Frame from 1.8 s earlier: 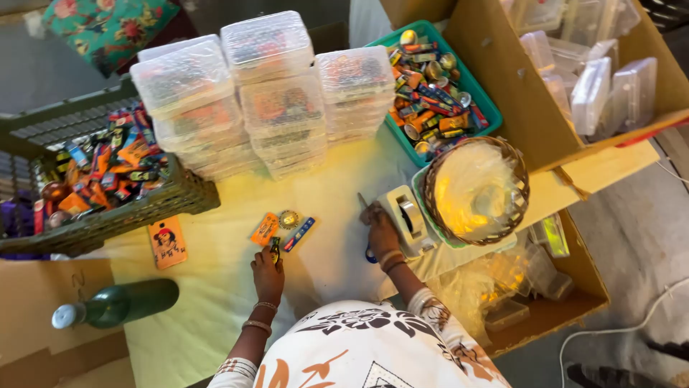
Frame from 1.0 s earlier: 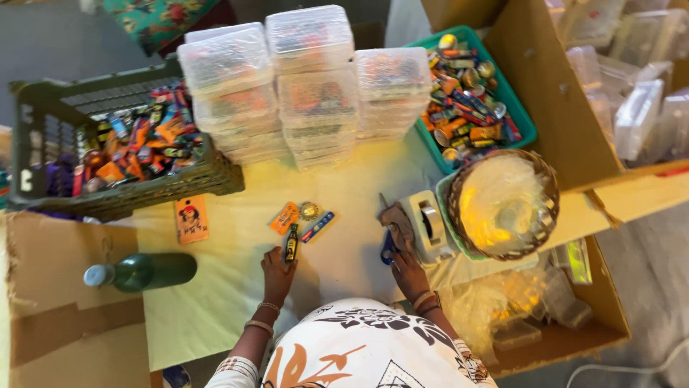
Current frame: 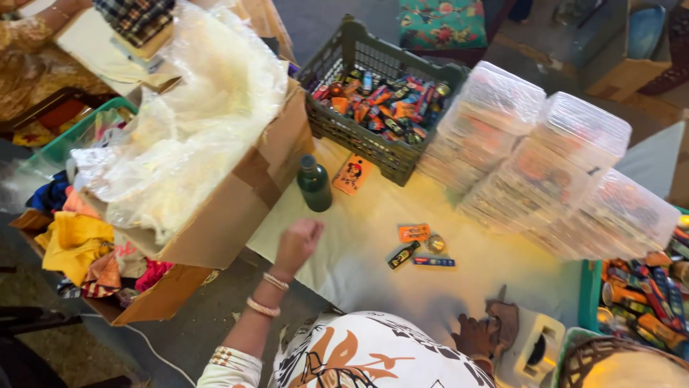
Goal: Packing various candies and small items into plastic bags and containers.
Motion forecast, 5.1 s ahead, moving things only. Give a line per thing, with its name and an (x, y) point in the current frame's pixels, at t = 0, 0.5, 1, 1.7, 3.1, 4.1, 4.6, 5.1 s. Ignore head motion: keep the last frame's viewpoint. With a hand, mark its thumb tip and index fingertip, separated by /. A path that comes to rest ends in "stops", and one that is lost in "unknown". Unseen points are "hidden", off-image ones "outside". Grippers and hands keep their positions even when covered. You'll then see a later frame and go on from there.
clear bubble wrap pouch: hidden hidden (185, 184) (254, 165) (445, 206) (421, 243) (416, 240) (421, 252)
left hand: (321, 228)/(319, 227) (185, 179)/(171, 167) (199, 171)/(186, 164) (251, 189)/(241, 162) (238, 155)/(221, 131) (394, 212)/(395, 221) (384, 222)/(386, 227) (404, 257)/(401, 224)
right hand: (453, 336)/(460, 317) (452, 320)/(462, 311) (395, 243)/(395, 234) (287, 173)/(284, 167) (494, 214)/(484, 217) (462, 260)/(462, 261) (451, 269)/(450, 261) (443, 274)/(445, 265)

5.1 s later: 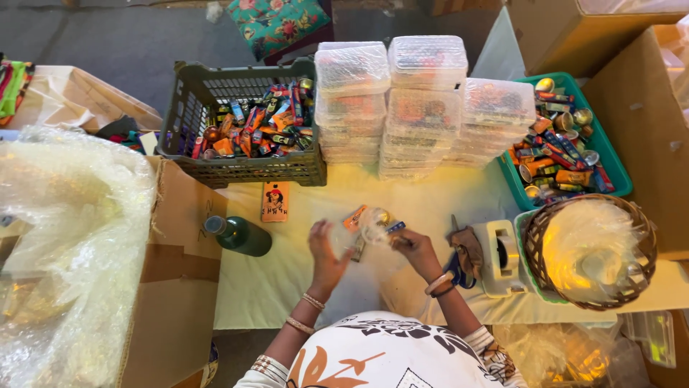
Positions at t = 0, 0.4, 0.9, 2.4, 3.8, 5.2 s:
clear bubble wrap pouch: (368, 233) (376, 247) (371, 242) (362, 241) (364, 255) (377, 226)
left hand: (353, 248)/(332, 223) (371, 258)/(357, 254) (365, 250)/(352, 247) (360, 246)/(360, 232) (356, 243)/(359, 231) (362, 236)/(365, 231)
right hand: (396, 239)/(393, 231) (387, 252)/(385, 245) (392, 234)/(389, 229) (379, 245)/(369, 239) (410, 231)/(406, 228) (391, 241)/(394, 227)

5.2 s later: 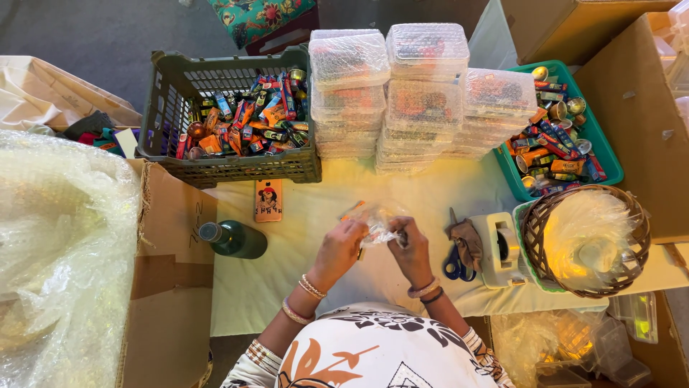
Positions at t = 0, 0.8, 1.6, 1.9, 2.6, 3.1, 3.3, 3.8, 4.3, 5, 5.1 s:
clear bubble wrap pouch: (376, 224) (380, 224) (380, 226) (378, 227) (393, 245) (403, 243) (413, 241) (410, 242) (407, 240) (401, 223) (402, 223)
left hand: (361, 235)/(364, 230) (368, 242)/(366, 234) (373, 240)/(372, 232) (383, 243)/(379, 232) (384, 245)/(385, 240) (381, 235)/(383, 227) (404, 243)/(406, 237) (401, 239)/(401, 235) (396, 243)/(400, 236) (409, 242)/(401, 234) (408, 240)/(400, 234)
right hand: (389, 238)/(393, 224) (386, 240)/(387, 230) (388, 243)/(386, 234) (388, 243)/(389, 236) (394, 240)/(394, 235) (426, 234)/(422, 227) (410, 238)/(410, 228) (412, 240)/(407, 228) (406, 240)/(408, 232) (419, 232)/(419, 224) (419, 233)/(419, 226)

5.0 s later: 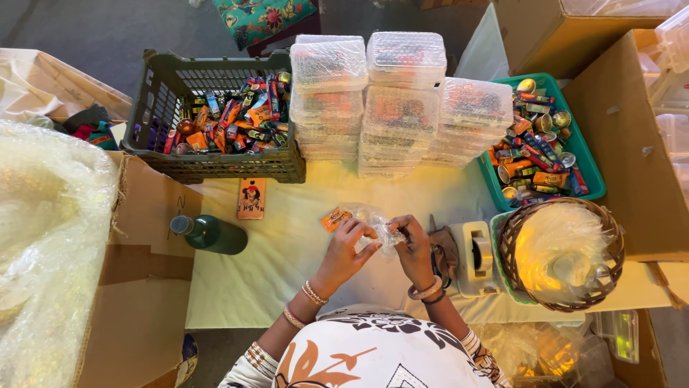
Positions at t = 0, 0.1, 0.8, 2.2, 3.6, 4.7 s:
clear bubble wrap pouch: (375, 226) (376, 227) (375, 229) (372, 242) (365, 241) (367, 233)
left hand: (380, 246)/(373, 237) (380, 244)/(372, 238) (375, 241)/(366, 237) (368, 249)/(367, 247) (344, 229)/(339, 218) (338, 210)/(336, 209)
right hand: (394, 236)/(393, 229) (394, 237)/(393, 230) (389, 243)/(382, 227) (385, 233)/(381, 236) (396, 242)/(395, 242) (393, 249)/(401, 229)

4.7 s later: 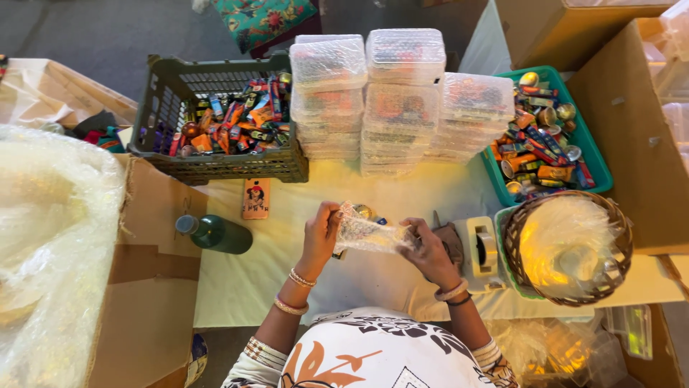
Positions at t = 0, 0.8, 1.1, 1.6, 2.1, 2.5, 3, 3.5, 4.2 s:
clear bubble wrap pouch: (369, 234) (385, 267) (384, 264) (376, 247) (380, 230) (380, 231) (366, 235) (370, 228) (364, 214)
left hand: (339, 211)/(337, 210) (386, 249)/(377, 237) (374, 242)/(363, 240) (337, 217)/(332, 212) (338, 203)/(336, 194) (340, 214)/(345, 207) (369, 226)/(371, 218) (341, 220)/(339, 215) (321, 193)/(324, 191)
right hand: (395, 249)/(403, 229) (397, 239)/(394, 241) (405, 232)/(402, 236) (420, 208)/(412, 215) (421, 192)/(416, 195) (421, 205)/(416, 209) (385, 221)/(391, 197) (398, 211)/(398, 220) (406, 202)/(402, 203)

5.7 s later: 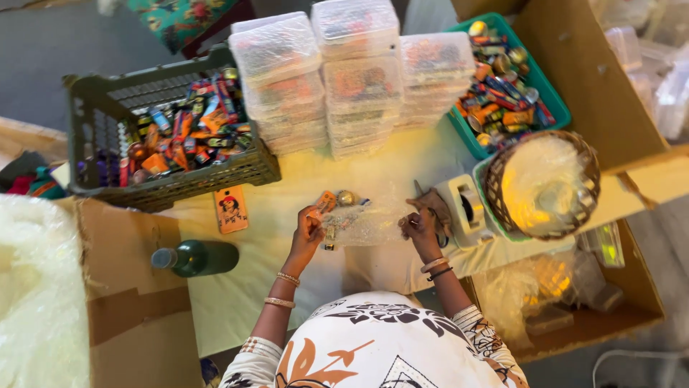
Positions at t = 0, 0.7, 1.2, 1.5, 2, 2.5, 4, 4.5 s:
clear bubble wrap pouch: (364, 225) (414, 284) (458, 296) (489, 274) hidden hidden hidden hidden
crumpled clear plastic bag: hidden hidden hidden hidden hidden hidden (501, 265) (474, 269)
left hand: (324, 232)/(317, 211) (397, 289)/(406, 271) (428, 274)/(435, 267) (418, 268)/(421, 263) (397, 248)/(400, 242) (394, 242)/(397, 237) (479, 270)/(487, 268) (445, 261)/(455, 264)
right hand: (402, 223)/(409, 203) (433, 288)/(431, 287) (474, 307)/(480, 302) (504, 288)/(517, 287) (472, 235)/(473, 231) (446, 227)/(447, 225) (516, 276)/(506, 271) (456, 277)/(454, 270)

